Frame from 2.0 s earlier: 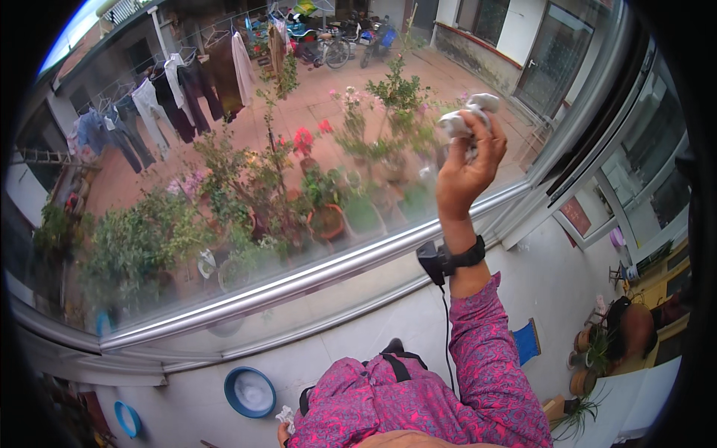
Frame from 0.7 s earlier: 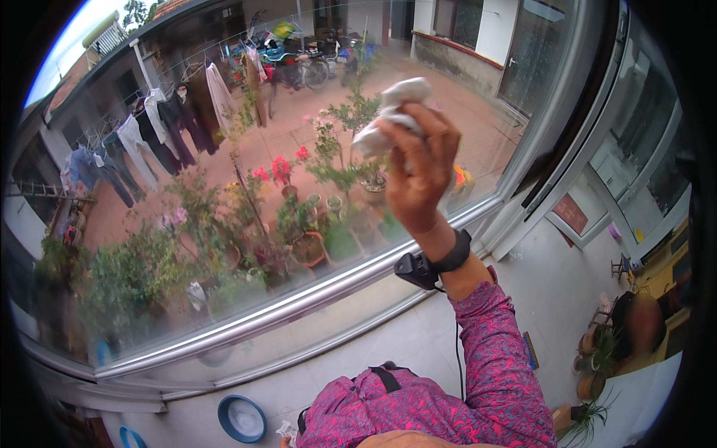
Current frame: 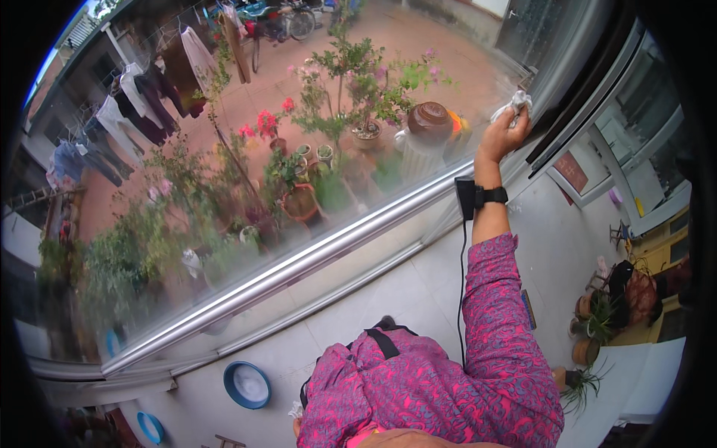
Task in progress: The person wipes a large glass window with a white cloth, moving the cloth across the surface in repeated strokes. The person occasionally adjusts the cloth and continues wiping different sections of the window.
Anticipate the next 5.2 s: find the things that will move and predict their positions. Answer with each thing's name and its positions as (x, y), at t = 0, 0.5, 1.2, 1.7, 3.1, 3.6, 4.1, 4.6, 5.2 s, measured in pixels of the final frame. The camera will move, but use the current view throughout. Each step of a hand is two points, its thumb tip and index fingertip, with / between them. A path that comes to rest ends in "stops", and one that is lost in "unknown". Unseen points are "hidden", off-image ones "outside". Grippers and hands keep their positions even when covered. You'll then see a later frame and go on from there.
white wiping cloth: (513, 106) (367, 218) (441, 178) (500, 147) (294, 261) (404, 208) (238, 287) (324, 238) (361, 228)
crumpled white rag: (297, 411) (295, 399) (300, 399) (303, 398) (299, 420) (301, 423) (288, 414) (298, 426) (302, 424)
left hand: (293, 406)/(297, 403) (295, 406)/(300, 403) (299, 403)/(303, 400) (303, 401)/(308, 398) (294, 423)/(297, 419) (299, 426)/(300, 422) (283, 417)/(284, 413) (293, 426)/(295, 423) (301, 428)/(301, 424)
right hand: (508, 107)/(522, 99) (359, 236)/(365, 213) (432, 191)/(443, 174) (490, 153)/(503, 143) (294, 284)/(285, 264) (380, 219)/(395, 197) (258, 294)/(245, 289) (313, 254)/(321, 234) (360, 240)/(346, 229)

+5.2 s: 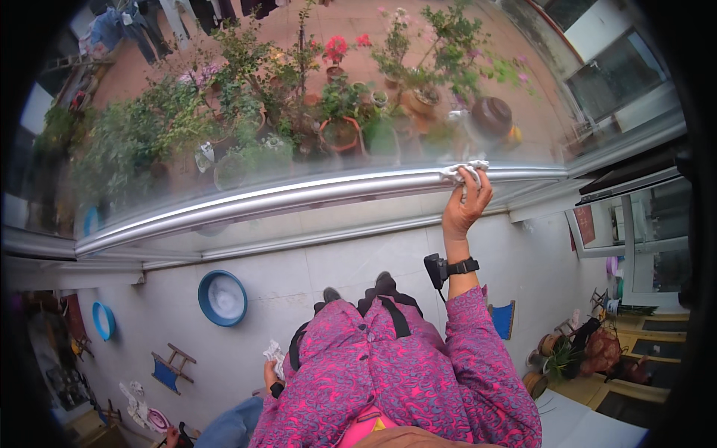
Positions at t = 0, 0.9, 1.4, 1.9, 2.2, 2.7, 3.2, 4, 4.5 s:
white wiping cloth: (465, 174) (494, 180) (534, 168) (580, 164) (559, 151) (539, 140) (637, 98) (480, 82) hidden
crumpled white rag: (276, 356) (289, 351) (299, 337) (300, 344) (303, 336) (316, 340) (329, 353) (328, 361) (329, 369)
left hand: (273, 360)/(274, 356) (287, 355)/(289, 352) (297, 345)/(297, 342) (301, 343)/(301, 341) (302, 339)/(303, 337) (312, 344)/(314, 343) (320, 350)/(323, 349) (321, 360)/(325, 358) (327, 354)/(329, 353)
right hand: (455, 184)/(454, 168) (502, 187)/(499, 174) (518, 170)/(541, 164) (569, 163)/(583, 160) (555, 160)/(565, 150) (541, 151)/(555, 138) (618, 112)/(630, 99) (502, 106)/(499, 90) unknown

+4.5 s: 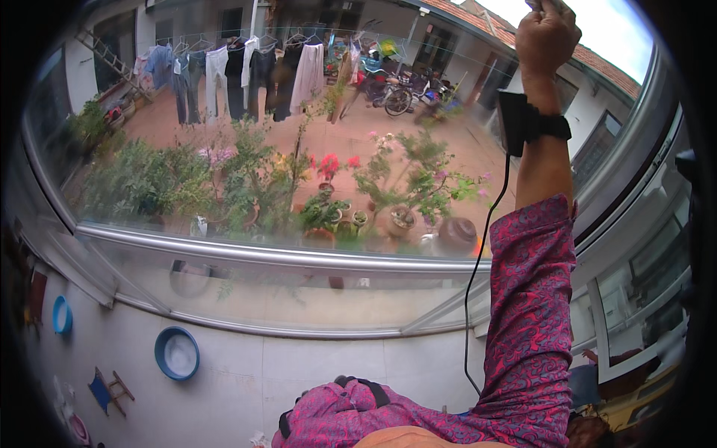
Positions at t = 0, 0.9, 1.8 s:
white wiping cloth: (547, 4) (296, 98) (346, 195)
left hand: (259, 426)/(262, 427) (262, 441)/(265, 441) (266, 438)/(269, 438)
right hand: (533, 13)/outside (317, 123)/(306, 109) (363, 208)/(357, 196)

